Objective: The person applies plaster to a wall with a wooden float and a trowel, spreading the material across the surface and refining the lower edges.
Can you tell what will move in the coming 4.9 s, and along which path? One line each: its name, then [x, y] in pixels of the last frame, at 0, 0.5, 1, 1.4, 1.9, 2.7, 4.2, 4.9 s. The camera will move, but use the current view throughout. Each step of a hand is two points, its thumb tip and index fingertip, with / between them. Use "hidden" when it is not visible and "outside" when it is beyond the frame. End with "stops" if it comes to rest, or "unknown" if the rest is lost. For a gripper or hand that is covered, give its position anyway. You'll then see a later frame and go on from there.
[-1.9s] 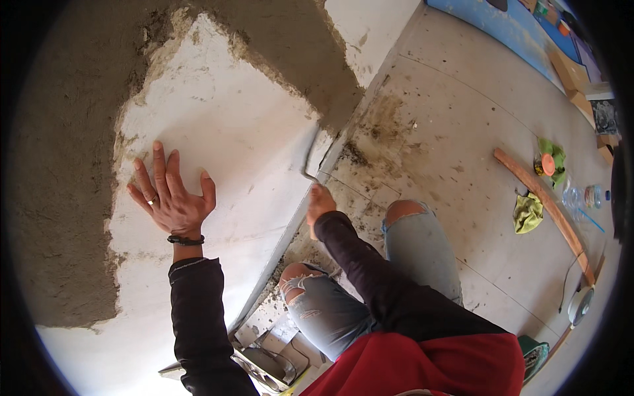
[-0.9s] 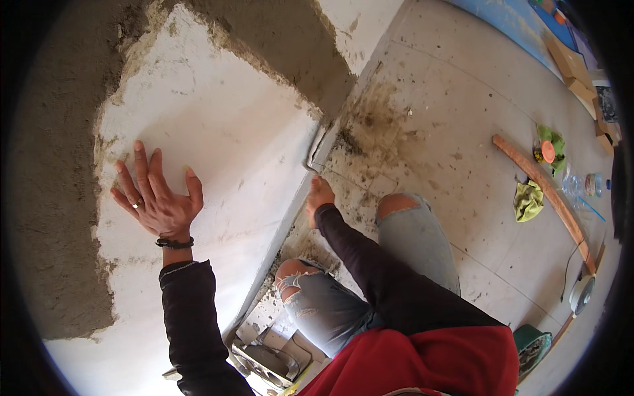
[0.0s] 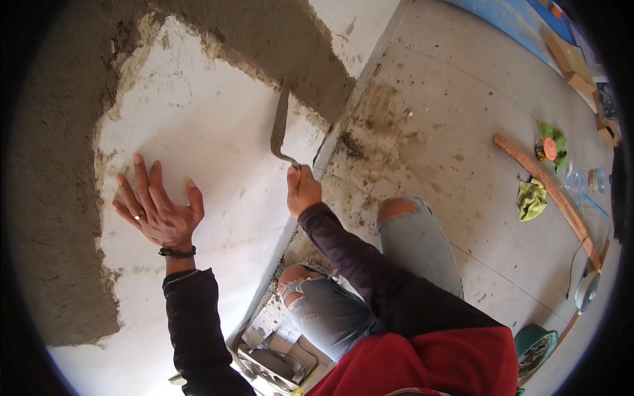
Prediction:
metal trowel with wooden handle: [277, 141] [312, 151] [302, 38] [306, 54] [349, 102] [349, 92] [332, 63] [164, 82]
right hand: [295, 170]/[298, 174] [315, 175]/[317, 181] [319, 70]/[323, 80] [328, 87]/[331, 90] [355, 114]/[348, 123] [354, 106]/[347, 116] [338, 79]/[330, 96] [208, 132]/[225, 128]

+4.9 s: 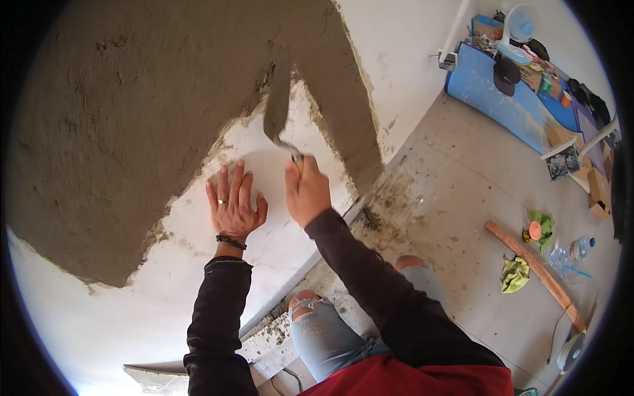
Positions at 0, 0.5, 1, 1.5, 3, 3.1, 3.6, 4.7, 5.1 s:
metal trowel with wooden handle: [274, 121] [237, 164] [244, 185] [274, 162] [298, 129] [295, 130] [273, 98] [301, 154] [315, 178]
left hand: [257, 194]/[248, 174] [249, 202]/[243, 191] [147, 270]/[125, 274] [149, 267]/[123, 274] unknown
right hand: [295, 167]/[303, 169] [274, 196]/[286, 192] [285, 202]/[297, 199] [292, 200]/[304, 200] [308, 165]/[316, 171] [303, 158]/[311, 165] [293, 143]/[304, 153] [311, 184]/[314, 195] [318, 200]/[319, 210]

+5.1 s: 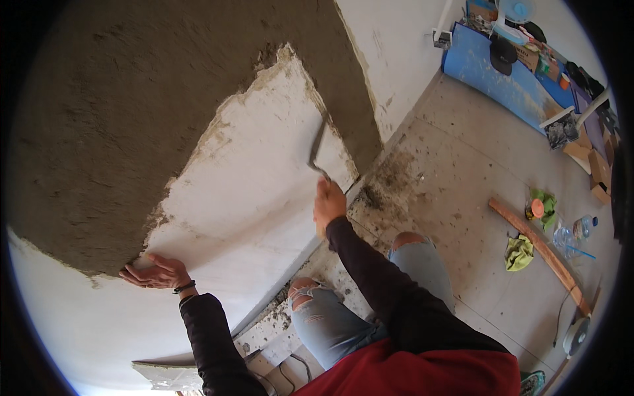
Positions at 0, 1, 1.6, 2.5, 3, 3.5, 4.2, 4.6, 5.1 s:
metal trowel with wooden handle: [314, 155] [309, 165] [344, 190] [412, 182] [418, 170] [396, 193] [387, 188] [379, 201] [411, 218]
right hand: [318, 177]/[320, 188] [322, 190]/[322, 198] [344, 205]/[334, 214] [399, 202]/[405, 204] [415, 182]/[420, 186] [402, 201]/[408, 204] [393, 201]/[393, 206] [388, 216]/[392, 220] [407, 232]/[408, 237]

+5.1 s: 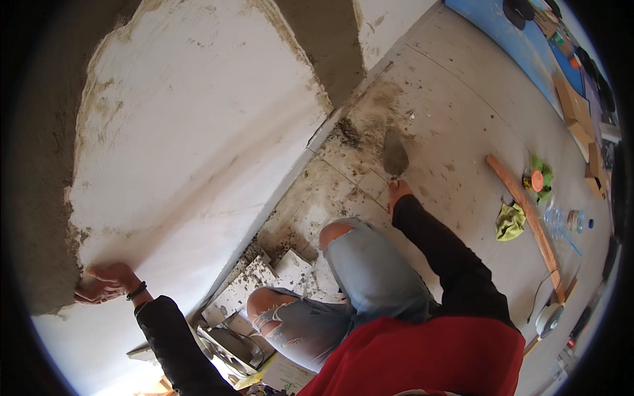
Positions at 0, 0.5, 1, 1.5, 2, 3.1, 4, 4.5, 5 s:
metal trowel with wooden handle: [395, 163] [346, 140] [348, 132] [407, 157] [510, 305] [458, 376] [394, 113] [394, 135] [372, 146]
left hand: [91, 265]/[75, 289] [89, 263]/[76, 289] [91, 269]/[76, 290] [90, 264]/[75, 286] [105, 257]/[84, 278] unknown
right hand: [389, 180]/[391, 185] [323, 161]/[322, 165] [340, 143]/[335, 150] [410, 178]/[404, 190] [491, 321]/[487, 318] [430, 345]/[434, 352] [397, 140]/[402, 132] [392, 165]/[393, 157] [363, 166]/[363, 170]

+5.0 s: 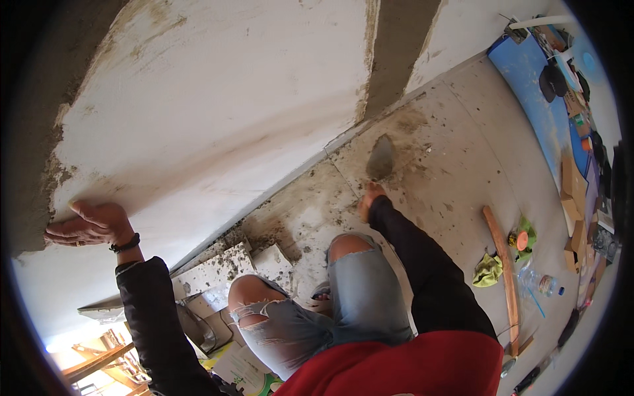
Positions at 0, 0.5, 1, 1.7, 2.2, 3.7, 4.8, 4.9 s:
metal trowel with wooden handle: [379, 165] [339, 164] [330, 197] [304, 188] [378, 229] hidden [245, 141] [203, 79]
left hand: [75, 202]/[49, 233] [76, 203]/[49, 230] [78, 203]/[49, 230] [77, 200]/[48, 227] [108, 236]/[74, 227] outside outside outside
right hand: [366, 182]/[363, 186] [316, 176]/[312, 185] [308, 209]/[304, 217] [286, 198]/[282, 205] [374, 256]/[368, 265] outside [375, 200]/[393, 135] [313, 67]/[329, 28]

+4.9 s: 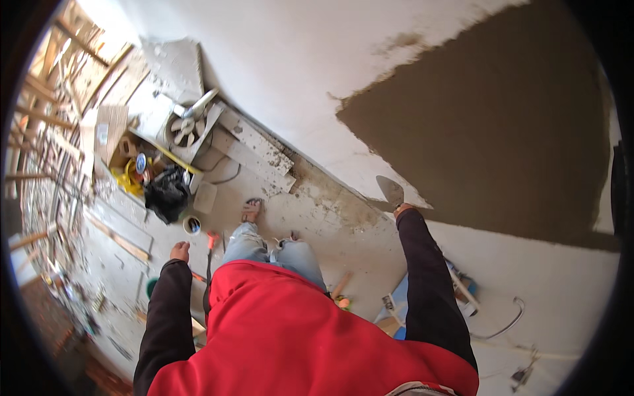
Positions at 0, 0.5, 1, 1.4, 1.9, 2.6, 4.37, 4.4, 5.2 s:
metal trowel with wooden handle: [393, 194] [383, 164] [379, 158] [374, 152] [362, 142] [328, 153] [366, 144] [365, 144] [383, 104]
left hand: [190, 242]/[189, 243] [247, 295]/[247, 295] [259, 293]/[260, 293] [243, 286]/[245, 286] [230, 267]/[228, 267] [355, 203]/[353, 183] [232, 283]/[235, 284] [232, 283]/[234, 284] [227, 278]/[229, 279]
right hand: [397, 218]/[402, 215] [391, 181]/[397, 179] [386, 171]/[393, 169] [383, 169]/[390, 166] [373, 159]/[379, 159] [347, 177]/[352, 173] [370, 159]/[378, 161] [368, 157]/[376, 159] [381, 143]/[385, 140]

